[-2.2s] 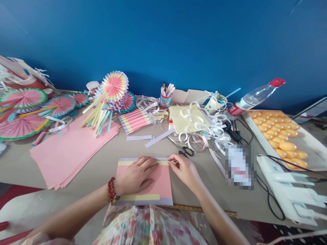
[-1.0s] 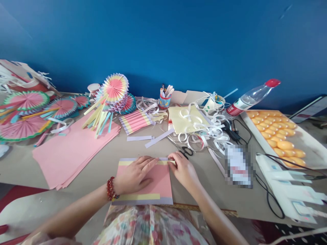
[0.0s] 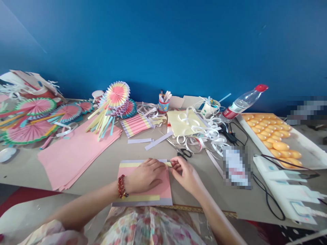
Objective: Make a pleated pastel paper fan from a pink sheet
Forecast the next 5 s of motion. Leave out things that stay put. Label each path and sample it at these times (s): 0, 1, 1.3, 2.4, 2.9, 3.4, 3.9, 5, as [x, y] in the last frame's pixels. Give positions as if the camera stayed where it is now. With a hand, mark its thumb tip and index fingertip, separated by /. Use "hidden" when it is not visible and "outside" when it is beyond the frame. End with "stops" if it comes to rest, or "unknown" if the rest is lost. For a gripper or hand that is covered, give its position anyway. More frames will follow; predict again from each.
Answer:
left hand: [161, 180]/[168, 169] [159, 171]/[164, 166] [157, 169]/[162, 165] [156, 169]/[161, 165] [156, 170]/[161, 166] [157, 169]/[162, 165] [154, 166]/[162, 153] [157, 168]/[165, 163]
right hand: [173, 169]/[171, 163] [170, 173]/[165, 171] [170, 173]/[165, 171] [167, 172]/[164, 164] [167, 172]/[163, 164] [165, 173]/[162, 164] [164, 174]/[165, 163] [172, 161]/[169, 159]

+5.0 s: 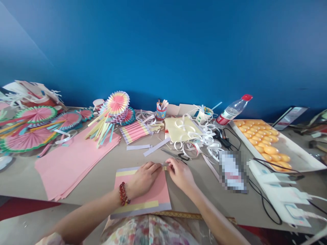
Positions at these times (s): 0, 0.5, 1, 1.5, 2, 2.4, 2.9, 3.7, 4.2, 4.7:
pink sheet with yellow and lavender borders: [142, 191] [142, 191] [142, 189] [145, 177] stops
short yellow paper strip: [165, 167] [166, 168] [176, 174] [198, 151] [197, 152] [196, 152] [196, 152] hidden hidden hidden
longer yellow paper strip: hidden hidden hidden hidden hidden hidden [159, 124] [166, 130] [166, 168] [169, 185]
left hand: [156, 174]/[164, 169] [158, 174]/[164, 170] [157, 175]/[164, 172] [159, 169]/[167, 164] [148, 138]/[152, 137] [161, 129]/[160, 125] [158, 121]/[157, 121] [165, 130]/[162, 130] [165, 168]/[162, 168] [161, 183]/[159, 185]
right hand: [171, 167]/[167, 164] [172, 168]/[169, 168] [181, 172]/[178, 172] [203, 154]/[200, 152] [188, 158]/[184, 157] [195, 171]/[190, 169] [194, 169]/[188, 168] [181, 163]/[181, 154] [169, 172]/[171, 171] [174, 184]/[176, 189]

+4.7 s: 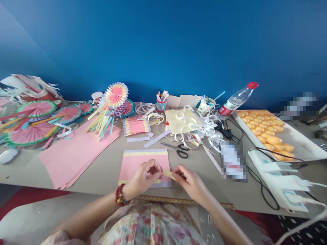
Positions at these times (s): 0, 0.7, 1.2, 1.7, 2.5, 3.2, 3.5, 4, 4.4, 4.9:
longer yellow paper strip: [169, 174] [166, 182] [166, 182] [166, 182] [170, 182] stops
left hand: [160, 173]/[159, 174] [153, 189]/[159, 187] [154, 190]/[161, 185] stops
right hand: [174, 174]/[175, 178] [171, 180]/[173, 183] [171, 180]/[172, 183] [171, 179]/[172, 182] [175, 180]/[176, 180] stops

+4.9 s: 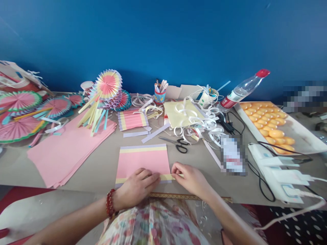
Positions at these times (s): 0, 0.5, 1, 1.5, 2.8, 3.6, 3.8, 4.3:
longer yellow paper strip: [169, 177] [169, 176] [169, 177] [169, 177] [169, 173] [163, 181] stops
left hand: [152, 187]/[160, 180] [152, 186]/[160, 180] [152, 187]/[160, 180] [154, 187]/[163, 180] [163, 175]/[168, 169] [156, 187]/[164, 185] [153, 186]/[163, 184] [153, 186]/[162, 184]
right hand: [176, 175]/[174, 176] [176, 175]/[174, 175] [176, 175]/[175, 175] [178, 174]/[177, 175] [175, 172]/[172, 172] [172, 189]/[167, 184] [173, 190]/[166, 183] [174, 193]/[165, 185]

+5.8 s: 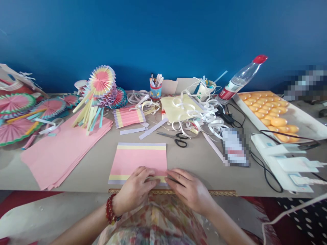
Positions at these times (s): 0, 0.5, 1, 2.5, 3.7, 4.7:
pink sheet with yellow and lavender borders: [139, 163] [140, 162] [140, 163] [135, 151] [135, 150] [139, 153]
longer yellow paper strip: [162, 179] [162, 179] [163, 180] [176, 151] [188, 131] hidden
left hand: [151, 183]/[160, 182] [151, 183]/[160, 183] [150, 183]/[160, 183] [160, 173]/[166, 153] [160, 176]/[165, 154] [149, 160]/[151, 139]
right hand: [174, 185]/[165, 181] [175, 185]/[165, 178] [175, 187]/[166, 183] [181, 149]/[179, 150] [199, 131]/[197, 130] [162, 160]/[156, 145]

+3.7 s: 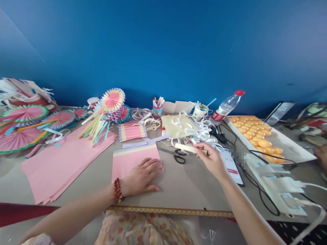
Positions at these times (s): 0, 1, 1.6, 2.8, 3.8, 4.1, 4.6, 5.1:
pink sheet with yellow and lavender borders: [137, 163] [140, 167] [142, 172] [146, 165] [152, 163] [152, 161] stops
left hand: [160, 192]/[165, 169] [149, 175]/[152, 154] [127, 185]/[133, 165] unknown
right hand: [196, 148]/[194, 147] [162, 176]/[157, 160] [172, 158]/[169, 148] [173, 161]/[169, 161] [172, 185]/[166, 182] [172, 183]/[168, 182] [172, 182]/[169, 184] [171, 178]/[171, 182]

